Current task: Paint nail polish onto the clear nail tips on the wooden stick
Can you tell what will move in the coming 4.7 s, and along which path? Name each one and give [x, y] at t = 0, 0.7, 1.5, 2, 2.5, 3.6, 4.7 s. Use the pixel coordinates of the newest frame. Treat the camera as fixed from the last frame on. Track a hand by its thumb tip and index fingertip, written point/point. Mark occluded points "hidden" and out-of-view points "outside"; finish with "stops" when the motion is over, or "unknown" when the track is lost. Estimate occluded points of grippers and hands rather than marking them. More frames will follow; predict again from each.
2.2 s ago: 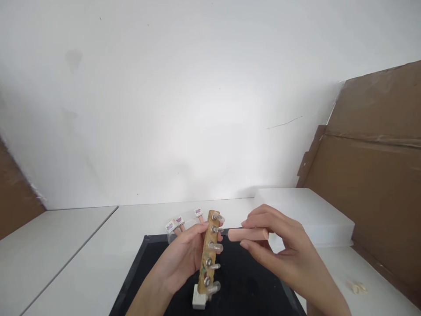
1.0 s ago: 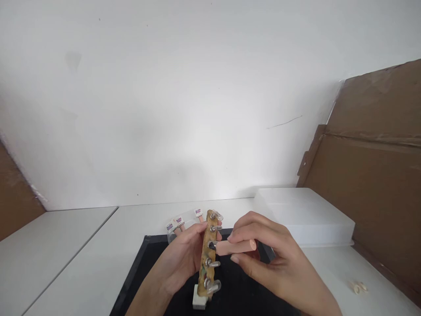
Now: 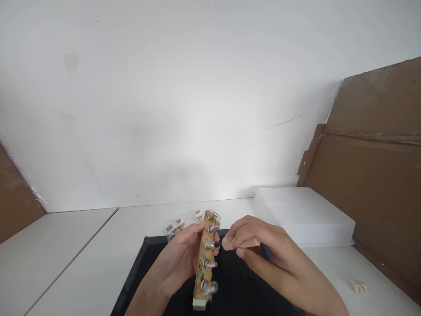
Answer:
right hand: [246, 248]/[231, 252] [237, 249]/[225, 250] [245, 246]/[233, 248] [244, 248]/[236, 256] [239, 255]/[226, 261] [244, 249]/[241, 259] [243, 251]/[236, 258]

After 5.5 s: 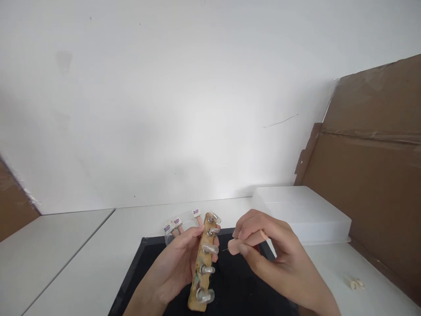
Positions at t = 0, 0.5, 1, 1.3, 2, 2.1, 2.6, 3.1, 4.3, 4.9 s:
wooden stick with clear nail tips: [205, 258] [204, 259] [205, 259] [205, 259] [210, 267] [210, 267] [209, 266] [208, 264] stops
nail polish brush with pink cap: [244, 243] [242, 243] [238, 244] [242, 241] [242, 248] [246, 248] [247, 250] [246, 254] [230, 260] [233, 254]
left hand: [207, 225]/[218, 231] [207, 226]/[217, 231] [207, 225]/[217, 233] [207, 226]/[217, 236] [212, 229]/[222, 237] [212, 229]/[222, 238] [212, 230]/[222, 238] [210, 229]/[223, 229] stops
right hand: [243, 245]/[241, 251] [242, 246]/[237, 249] [236, 245]/[235, 257] [239, 241]/[238, 247] [240, 250]/[237, 256] [242, 248]/[241, 254] [241, 248]/[241, 254] [239, 252]/[243, 259] [236, 270]/[230, 273] [237, 262]/[231, 270]

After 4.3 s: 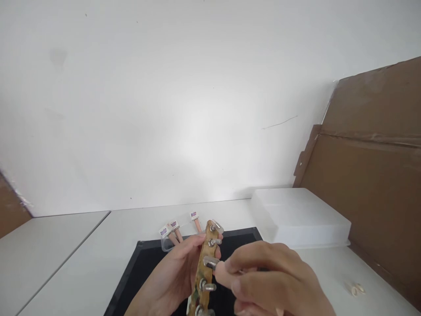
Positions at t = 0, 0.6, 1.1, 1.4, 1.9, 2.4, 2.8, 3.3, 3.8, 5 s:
wooden stick with clear nail tips: [205, 271] [206, 271] [205, 271] [206, 273] [208, 276] [200, 292] [198, 293] [197, 285] [207, 294] [227, 312]
nail polish brush with pink cap: [230, 278] [233, 270] [243, 264] [239, 265] [252, 259] [246, 253] [228, 270] [228, 268] [234, 258] [242, 257]
left hand: [209, 234]/[221, 236] [208, 234]/[221, 236] [207, 233]/[220, 237] [208, 234]/[221, 238] [211, 236]/[222, 242] [199, 256]/[207, 255] [196, 265]/[206, 267] [196, 260]/[204, 259] [207, 272]/[215, 273] [224, 295]/[237, 308]
right hand: [237, 292]/[230, 294] [238, 279]/[232, 290] [243, 265]/[239, 276] [240, 266]/[230, 277] [247, 255]/[243, 261] [248, 243]/[243, 239] [228, 249]/[228, 263] [227, 251]/[227, 259] [237, 250]/[239, 251] [244, 243]/[244, 246]

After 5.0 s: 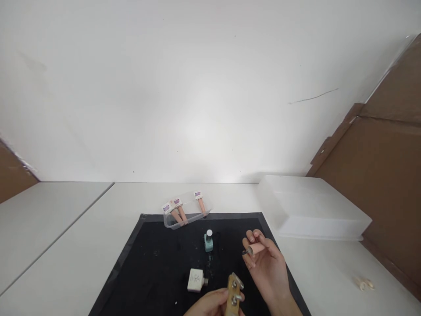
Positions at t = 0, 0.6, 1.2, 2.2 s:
wooden stick with clear nail tips: [232, 303] [233, 303] [210, 286] [221, 294]
nail polish brush with pink cap: [256, 249] [255, 244] [249, 233] [241, 246]
left hand: [230, 285]/[243, 299] [233, 284]/[244, 298] [210, 258]/[221, 258] [218, 268]/[229, 272]
right hand: [258, 234]/[259, 237] [266, 228]/[251, 235] [251, 234]/[245, 224] [244, 239]/[233, 243]

